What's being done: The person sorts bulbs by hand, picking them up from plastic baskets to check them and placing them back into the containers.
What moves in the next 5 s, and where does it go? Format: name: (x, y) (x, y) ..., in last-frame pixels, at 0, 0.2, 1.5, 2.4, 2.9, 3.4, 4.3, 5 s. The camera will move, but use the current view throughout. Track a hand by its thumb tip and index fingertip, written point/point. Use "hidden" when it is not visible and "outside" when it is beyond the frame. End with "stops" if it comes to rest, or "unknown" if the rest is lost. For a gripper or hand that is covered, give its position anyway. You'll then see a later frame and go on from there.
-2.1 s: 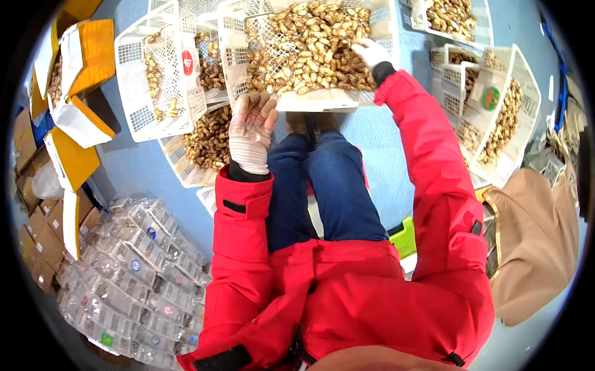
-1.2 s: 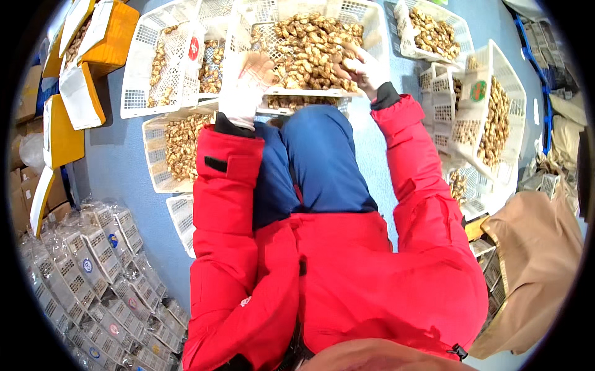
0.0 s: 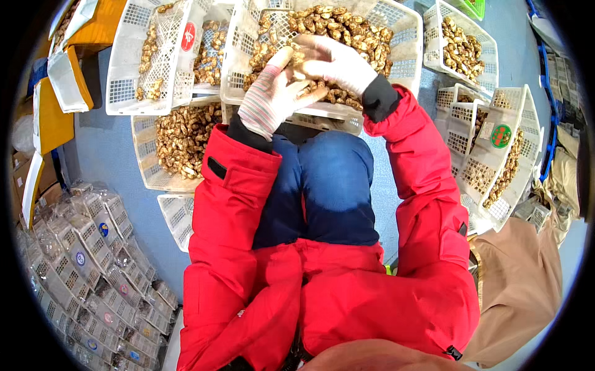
tan bulb: (297, 58) (280, 71) (282, 64) hidden hidden hidden hidden hidden
tan bulb: hidden hidden hidden (310, 51) (292, 63) (310, 62) (286, 68) hidden
left hand: (282, 60)/(298, 51) (273, 66)/(279, 56) (249, 54)/(269, 43) (235, 50)/(275, 29) (222, 57)/(261, 29) (259, 60)/(280, 43) (282, 61)/(298, 55) (250, 70)/(264, 52)
right hand: (314, 55)/(310, 32) (330, 48)/(339, 39) outside (319, 50)/(315, 31) (314, 51)/(299, 45) (316, 58)/(316, 39) (362, 60)/(355, 45) (348, 95)/(340, 84)

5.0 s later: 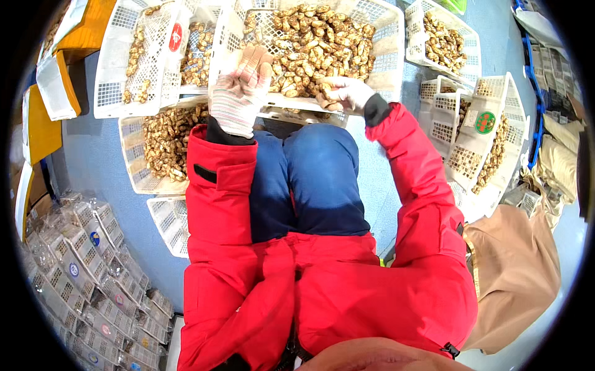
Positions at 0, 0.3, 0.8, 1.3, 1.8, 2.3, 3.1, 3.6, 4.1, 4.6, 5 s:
tan bulb: hidden hidden hidden hidden hidden (339, 9) (269, 74) (262, 64) (246, 67) (202, 75) hidden
left hand: (234, 68)/(247, 51) (234, 67)/(248, 54) (231, 69)/(244, 55) (231, 69)/(246, 56) (234, 68)/(250, 51) (233, 67)/(250, 51) (257, 65)/(267, 58) (246, 61)/(258, 47) (224, 54)/(248, 47) (189, 72)/(210, 52) (239, 64)/(255, 56)
right hand: (329, 89)/(321, 79) (345, 27)/(343, 21) (344, 53)/(340, 56) (313, 63)/(316, 55) (335, 51)/(329, 37) (338, 7)/outside (296, 44)/(292, 38) (306, 72)/(309, 60) (317, 51)/(310, 47) (322, 55)/(312, 43) (307, 52)/(302, 37)

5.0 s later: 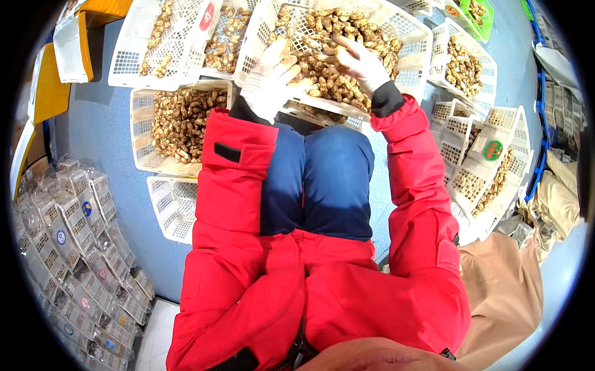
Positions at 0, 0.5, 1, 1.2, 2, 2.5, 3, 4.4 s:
left hand: (272, 54)/(289, 49) (278, 50)/(287, 44) (304, 66)/(304, 60) (294, 56)/(301, 57) (263, 48)/(278, 41) (291, 50)/(298, 44) (232, 79)/(231, 68) (220, 66)/(238, 54)
right hand: (341, 55)/(336, 39) (330, 62)/(324, 53) (313, 60)/(305, 58) (315, 73)/(309, 67) (332, 61)/(327, 56) (345, 55)/(342, 43) (341, 86)/(340, 74) (339, 90)/(344, 85)

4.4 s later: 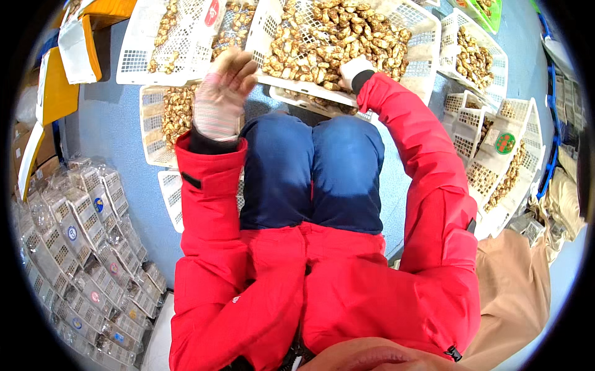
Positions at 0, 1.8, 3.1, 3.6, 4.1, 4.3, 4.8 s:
tan bulb: hidden hidden (317, 52) (304, 41) (297, 42) (284, 42) (281, 39)
tan bulb: hidden hidden hidden hidden (336, 57) (320, 61) (313, 58)
left hand: (220, 62)/(238, 50) (308, 58)/(313, 63) (314, 60)/(320, 63) (299, 48)/(313, 52) (293, 54)/(307, 37) (276, 43)/(299, 31) (273, 42)/(292, 29)
right hand: (345, 81)/(350, 77) (379, 35)/(369, 30) (343, 43)/(336, 23) (361, 65)/(362, 59) (356, 56)/(349, 45) (334, 59)/(328, 47) (324, 66)/(319, 46)

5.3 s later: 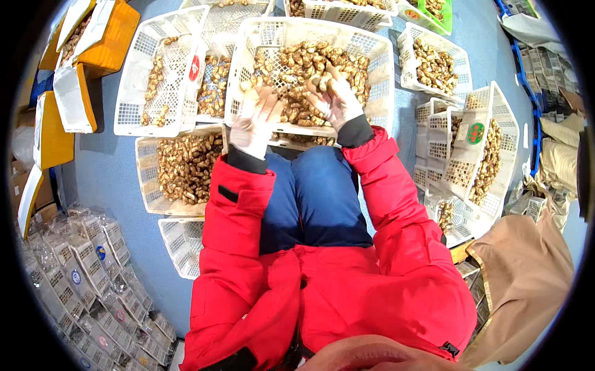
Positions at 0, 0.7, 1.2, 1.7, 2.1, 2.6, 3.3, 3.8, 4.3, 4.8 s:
left hand: (242, 101)/(255, 90) (190, 112)/(202, 98) (259, 106)/(271, 97) (266, 99)/(277, 94) (262, 87)/(280, 71) (242, 91)/(264, 75) (277, 95)/(293, 91) (169, 155)/(180, 153) (239, 93)/(255, 77) (268, 97)/(276, 94)
right hand: (331, 82)/(326, 67) (333, 81)/(336, 79) (337, 83)/(332, 74) (338, 93)/(330, 75) (308, 93)/(311, 78) (286, 110)/(292, 87) (300, 100)/(308, 77) (400, 113)/(403, 107) (343, 81)/(344, 74) (329, 73)/(321, 62)

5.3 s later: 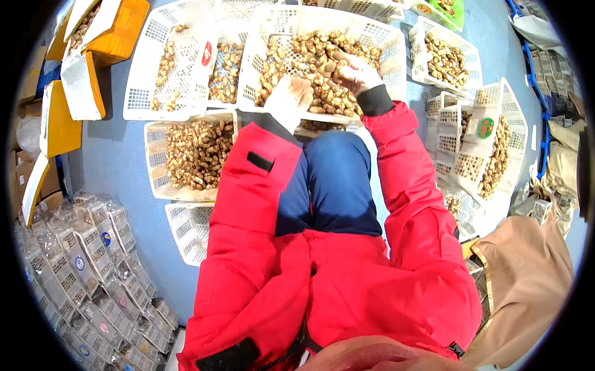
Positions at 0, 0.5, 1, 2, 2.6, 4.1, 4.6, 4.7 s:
tan bulb: (331, 67) (302, 101) (296, 99) (278, 101) (292, 95) (280, 110) (286, 104) (286, 105)
tan bulb: hidden hidden hidden hidden (338, 73) (282, 101) (288, 92) (289, 93)
tan bulb: hidden hidden hidden hidden hidden (308, 82) (331, 64) (315, 83)
left hand: (283, 78)/(296, 79) (294, 82)/(302, 80) (284, 81)/(294, 80) (263, 89)/(272, 84) (281, 73)/(291, 78) (270, 82)/(277, 81) (278, 72)/(289, 71) (274, 73)/(289, 67)
right hand: (344, 68)/(334, 53) (353, 58)/(351, 51) (327, 73)/(321, 63) (327, 108)/(317, 103) (345, 80)/(333, 76) (318, 83)/(310, 75) (329, 70)/(326, 56) (320, 89)/(315, 71)

